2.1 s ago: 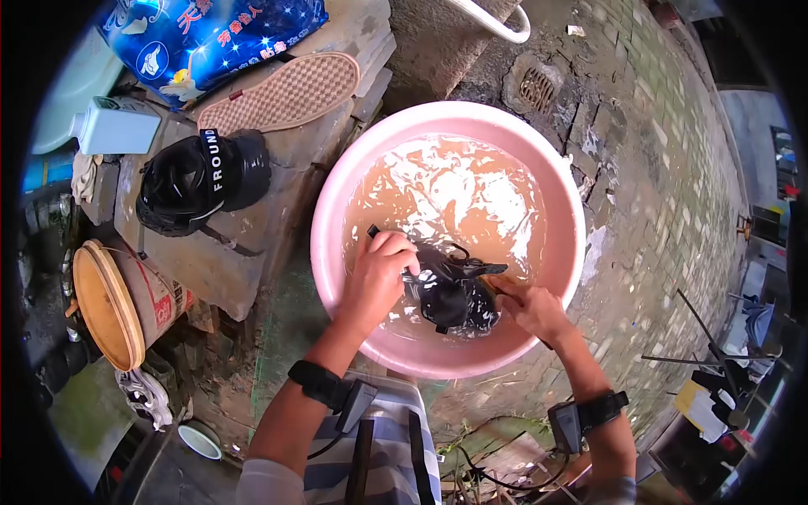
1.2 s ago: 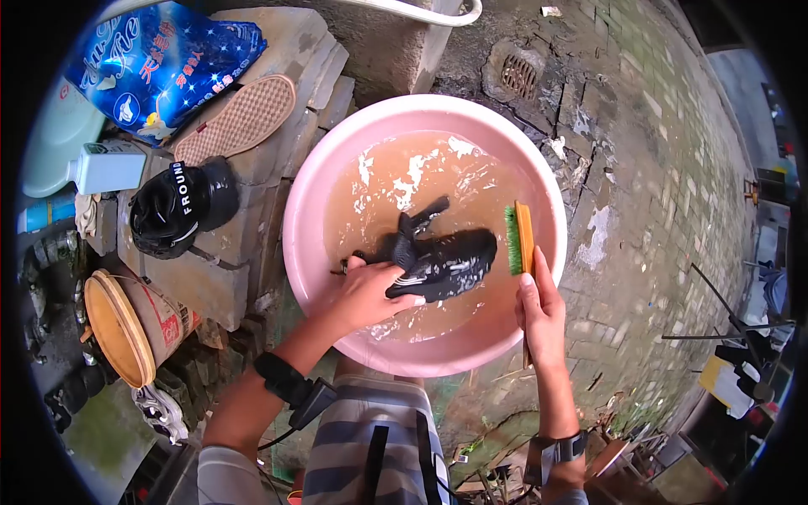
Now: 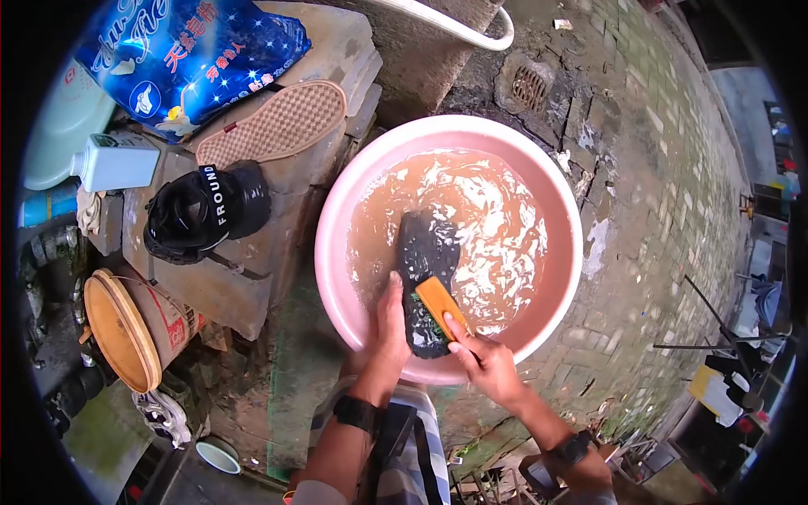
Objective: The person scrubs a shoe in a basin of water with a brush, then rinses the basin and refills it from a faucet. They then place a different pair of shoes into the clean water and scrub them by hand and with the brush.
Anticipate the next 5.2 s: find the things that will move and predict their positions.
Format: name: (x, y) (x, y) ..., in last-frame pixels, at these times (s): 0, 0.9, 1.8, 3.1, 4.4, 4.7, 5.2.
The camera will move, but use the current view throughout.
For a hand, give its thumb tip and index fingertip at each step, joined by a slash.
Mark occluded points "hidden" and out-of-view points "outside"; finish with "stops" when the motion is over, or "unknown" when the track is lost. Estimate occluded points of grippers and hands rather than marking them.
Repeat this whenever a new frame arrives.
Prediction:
black sneaker: (427, 271) (430, 261) (441, 271) (434, 260) (508, 254) (504, 252) (493, 248)
wooden brush with green bristles: (442, 313) (489, 283) (489, 252) stops
left hand: (391, 276)/(415, 277) (398, 268)/(420, 260) (415, 279)/(433, 282) (405, 295)/(412, 257) (381, 339)/(376, 312) (387, 333)/(382, 307) (396, 339)/(391, 314)
right hand: (452, 342)/(449, 310) (492, 314)/(493, 286) (440, 286)/(485, 238) (430, 289)/(461, 251) (455, 299)/(581, 229) (451, 296)/(576, 227) (444, 293)/(555, 225)

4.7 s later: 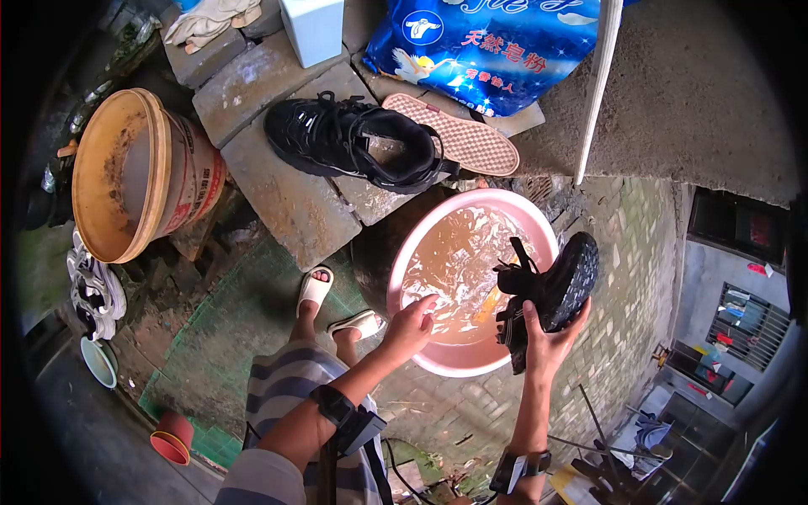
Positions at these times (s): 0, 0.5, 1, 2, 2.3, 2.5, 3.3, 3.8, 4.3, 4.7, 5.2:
black sneaker: (550, 294) (544, 290) (537, 286) (521, 316) (308, 178) (193, 145) (235, 127) stops
wooden brush with green bristles: (489, 303) (489, 303) (489, 303) (489, 303) (489, 303) (481, 299) (455, 286) (488, 274) (507, 282) (486, 296) (480, 300)
left hand: (430, 315)/(436, 295) (436, 322)/(443, 303) (445, 325)/(449, 308) (460, 369)/(480, 351) (234, 301)/(209, 288) (177, 250)/(157, 243) (243, 190)/(224, 165) (218, 207)/(189, 177) (239, 315)/(230, 294) (331, 309)/(329, 293) (435, 327)/(436, 309)
right hand: (529, 304)/(589, 296) (520, 301)/(581, 292) (508, 306)/(575, 295) (554, 344)/(525, 287) (456, 259)/(424, 207) (499, 267)/(490, 246) (445, 306)/(458, 281) (486, 304)/(503, 280) (504, 313)/(518, 294) (481, 322)/(498, 308) (478, 313)/(491, 307)

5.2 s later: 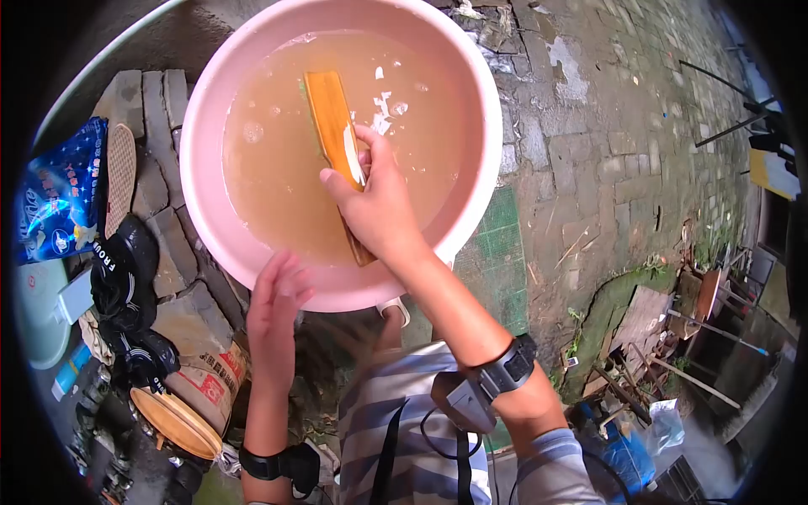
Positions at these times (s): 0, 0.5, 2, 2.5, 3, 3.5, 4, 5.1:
wooden brush with green bristles: (338, 151) (233, 199) (108, 339) (67, 316) (61, 322) (94, 373) (131, 433) outside
pink plastic basin: (341, 149) (341, 149) (341, 104) (285, 53) outside hidden hidden (155, 504)
left hand: (285, 281)/(285, 253) (236, 289)/(225, 247) (155, 422)/(129, 378) (125, 425)/(97, 373) (118, 429)/(90, 377) (152, 454)/(124, 417) (192, 491)/(160, 461) outside
right hand: (327, 179)/(357, 135) (342, 300)/(335, 280) (390, 261)/(378, 251) (342, 146)/(343, 140) unknown

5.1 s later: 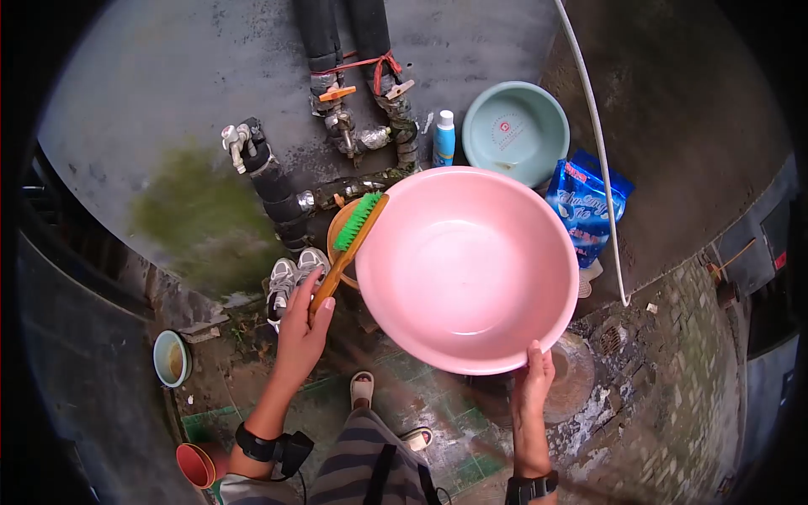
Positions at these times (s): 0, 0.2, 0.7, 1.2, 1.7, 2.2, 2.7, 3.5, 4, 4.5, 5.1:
wooden brush with green bristles: (350, 247) (344, 227) (380, 254) (392, 269) (376, 259) (376, 259) (376, 259) (376, 259) (376, 259) hidden hidden
pink plastic basin: (467, 269) (390, 240) (374, 228) stops
pair of white-grey sneakers: (294, 284) (294, 284) (294, 284) (294, 284) (294, 284) (296, 290) (298, 294) (266, 302) (254, 275) (358, 229) (385, 253)
left hand: (328, 301)/(317, 270) (319, 266)/(311, 237) (357, 263)/(364, 246) (365, 283)/(372, 269) (270, 273)/(270, 263) (305, 301)/(284, 299) (303, 302)/(287, 298) (248, 313)/(244, 306) (218, 289)/(218, 277) (334, 219)/(336, 210) (369, 240)/(369, 236)
right hand: (536, 344)/(530, 337) (449, 291)/(443, 287) (426, 273)/(427, 268) (454, 203)/(456, 206) (348, 122)/(348, 116) (353, 112)/(353, 111) (354, 111)/(354, 109) (360, 106)/(361, 107) (387, 149)/(391, 150) (459, 336)/(459, 329) (425, 354)/(422, 350)

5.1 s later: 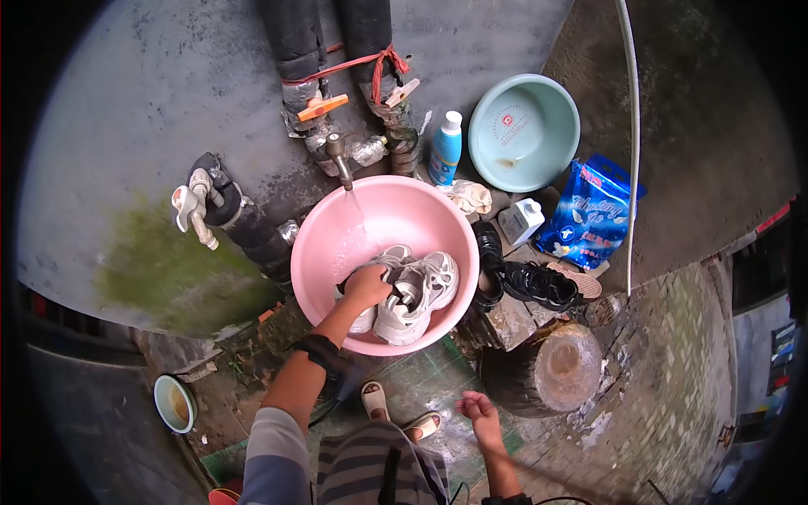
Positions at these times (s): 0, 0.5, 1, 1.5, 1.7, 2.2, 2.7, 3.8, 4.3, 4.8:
left hand: (386, 287)/(382, 280) (389, 292)/(383, 283) (378, 291)/(377, 278) (314, 354)/(309, 336) (299, 396)/(296, 385) (324, 414)/(322, 408) (308, 417)/(308, 411) unknown
right hand: (468, 399)/(462, 394) (423, 358)/(428, 344) (429, 353)/(426, 345) (480, 371)/(476, 362) (525, 396)/(521, 391) (529, 427)/(524, 423) (522, 423)/(517, 418) unknown

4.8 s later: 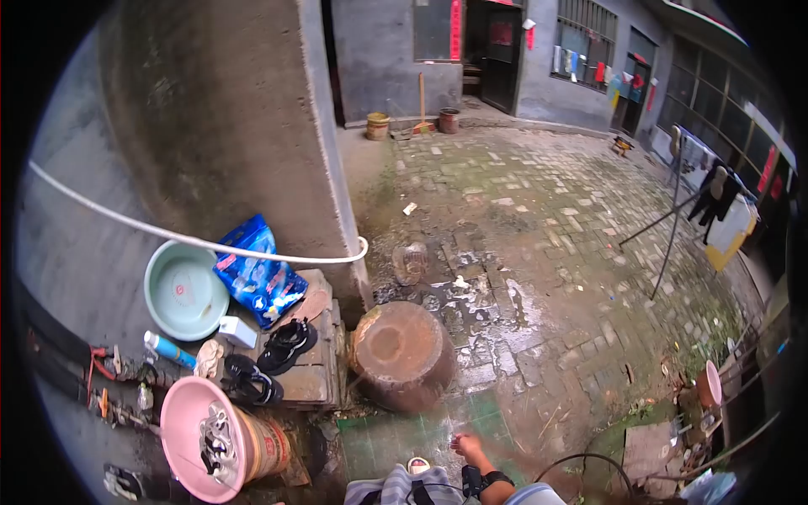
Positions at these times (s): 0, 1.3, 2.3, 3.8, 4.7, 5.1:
left hand: outside/(284, 502) outside outside (211, 494)/(210, 495) (167, 458)/(173, 454) (167, 448)/(173, 442)
right hand: (456, 437)/(453, 435) (413, 436)/(413, 437) (413, 439)/(412, 440) (244, 446)/(228, 437) (174, 433)/(177, 436) (173, 425)/(171, 431)

